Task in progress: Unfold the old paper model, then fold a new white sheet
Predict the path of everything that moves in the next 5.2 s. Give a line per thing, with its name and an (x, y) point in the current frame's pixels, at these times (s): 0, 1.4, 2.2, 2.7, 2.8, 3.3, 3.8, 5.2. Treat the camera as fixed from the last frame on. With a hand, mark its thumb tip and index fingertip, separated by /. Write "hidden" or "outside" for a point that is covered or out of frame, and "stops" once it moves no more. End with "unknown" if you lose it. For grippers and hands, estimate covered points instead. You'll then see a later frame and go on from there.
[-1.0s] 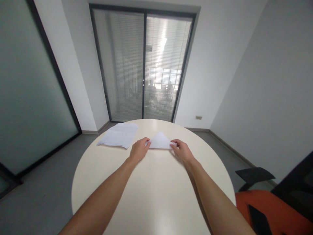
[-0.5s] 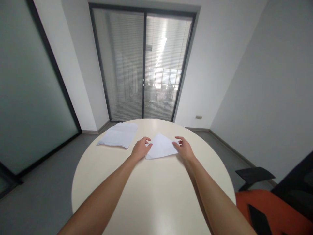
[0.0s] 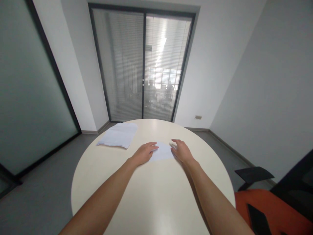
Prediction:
folded white paper: (162, 151) (160, 147) (157, 148) stops
left hand: (151, 152)/(159, 148) (155, 153)/(158, 151) (153, 151)/(155, 148) (153, 150)/(153, 145) (155, 153)/(155, 147) (156, 154)/(156, 149) stops
right hand: (172, 148)/(171, 141) (167, 151)/(164, 147) (163, 154)/(161, 151) (162, 159)/(160, 150) (162, 158)/(160, 150) (162, 159)/(160, 151) (165, 159)/(160, 155) (165, 152)/(164, 153)

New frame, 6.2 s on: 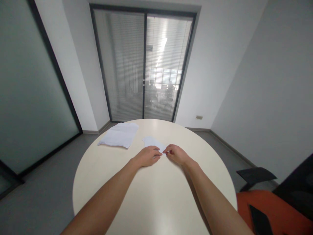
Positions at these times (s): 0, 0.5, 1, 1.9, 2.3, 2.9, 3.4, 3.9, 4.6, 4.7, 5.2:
folded white paper: (156, 146) (157, 146) (157, 146) (157, 145) (157, 146) (160, 148) (160, 150) (162, 153) stops
left hand: (159, 157)/(162, 155) (160, 157)/(162, 155) (160, 157)/(162, 155) (159, 157)/(162, 155) (159, 157)/(162, 155) (157, 154)/(157, 154) (154, 151)/(156, 149) (154, 153)/(158, 151) stops
right hand: (168, 154)/(163, 154) (166, 154)/(164, 154) (165, 154)/(164, 154) (165, 154)/(165, 152) (168, 154)/(164, 151) (167, 158)/(163, 156) (165, 159)/(160, 158) (173, 149)/(172, 145) (174, 150)/(174, 146) stops

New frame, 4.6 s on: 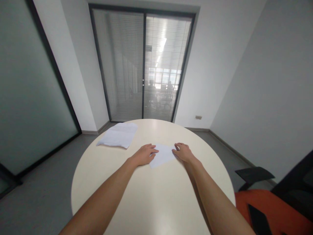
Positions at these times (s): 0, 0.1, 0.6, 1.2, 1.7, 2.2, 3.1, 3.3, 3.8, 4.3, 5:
folded white paper: (163, 155) (163, 155) (163, 154) (163, 154) (162, 153) (159, 151) (158, 146) stops
left hand: (155, 154)/(159, 152) (155, 154)/(159, 152) (155, 155)/(159, 152) (155, 154)/(159, 152) (155, 153)/(158, 151) (151, 149)/(151, 148) (155, 152)/(150, 149) stops
right hand: (174, 150)/(174, 146) (174, 149)/(174, 146) (175, 149)/(174, 147) (175, 149)/(173, 145) (174, 149)/(171, 149) (169, 151)/(171, 154) (169, 153)/(169, 156) (168, 153)/(168, 151) stops

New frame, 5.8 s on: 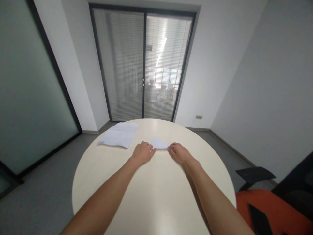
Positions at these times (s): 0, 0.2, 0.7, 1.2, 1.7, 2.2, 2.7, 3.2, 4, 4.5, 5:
left hand: (156, 149)/(152, 149) (152, 150)/(152, 148) (148, 147)/(150, 146) (147, 146)/(149, 144) (147, 147)/(150, 143) (146, 147)/(150, 143) (147, 147)/(150, 143) (154, 151)/(156, 148) (153, 149)/(155, 149) stops
right hand: (169, 149)/(168, 150) (171, 148)/(170, 150) (174, 149)/(172, 148) (174, 148)/(172, 144) (173, 147)/(173, 144) (175, 148)/(173, 144) (159, 157)/(156, 149) (162, 155)/(160, 147) (166, 152)/(163, 148) stops

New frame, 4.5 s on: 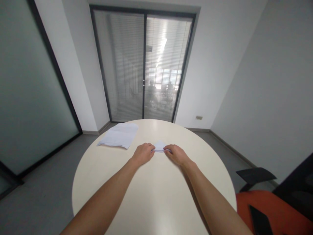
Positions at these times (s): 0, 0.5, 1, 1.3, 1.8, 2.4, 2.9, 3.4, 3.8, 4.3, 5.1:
folded white paper: (159, 148) (159, 148) (159, 146) (161, 145) (163, 146) (164, 146) (163, 143) (161, 141) (160, 145) (161, 148) (160, 150)
left hand: (153, 151)/(155, 150) (153, 149)/(155, 150) (155, 145)/(152, 132) (160, 147)/(154, 144) (156, 146)/(155, 139) (156, 146)/(157, 140) (156, 145)/(155, 138) (155, 143)/(153, 136) (155, 147)/(155, 139) (160, 156)/(163, 153) (157, 154)/(160, 154)
right hand: (165, 151)/(163, 149) (164, 151)/(161, 149) (166, 147)/(162, 145) (167, 143)/(163, 141) (170, 141)/(166, 139) (172, 142)/(168, 139) (168, 141)/(169, 134) (164, 147)/(166, 137) (163, 149)/(170, 136) (164, 152)/(164, 148) (162, 158)/(161, 156)

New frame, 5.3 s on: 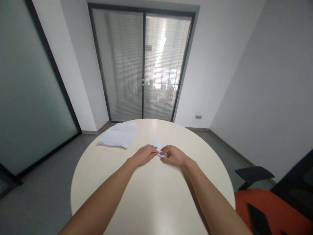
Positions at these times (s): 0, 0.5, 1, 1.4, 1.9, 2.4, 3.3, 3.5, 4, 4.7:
left hand: (157, 154)/(159, 154) (156, 154)/(159, 155) (157, 155)/(159, 155) (158, 155)/(159, 155) (158, 154)/(159, 155) (156, 151)/(157, 152) (155, 149)/(156, 149) (155, 149)/(156, 149) (154, 148)/(156, 145) (154, 149)/(155, 146)
right hand: (162, 159)/(159, 155) (163, 156)/(161, 156) (163, 158)/(160, 155) (163, 159)/(161, 155) (165, 154)/(164, 155) (166, 150)/(165, 153) (165, 149)/(164, 151) stops

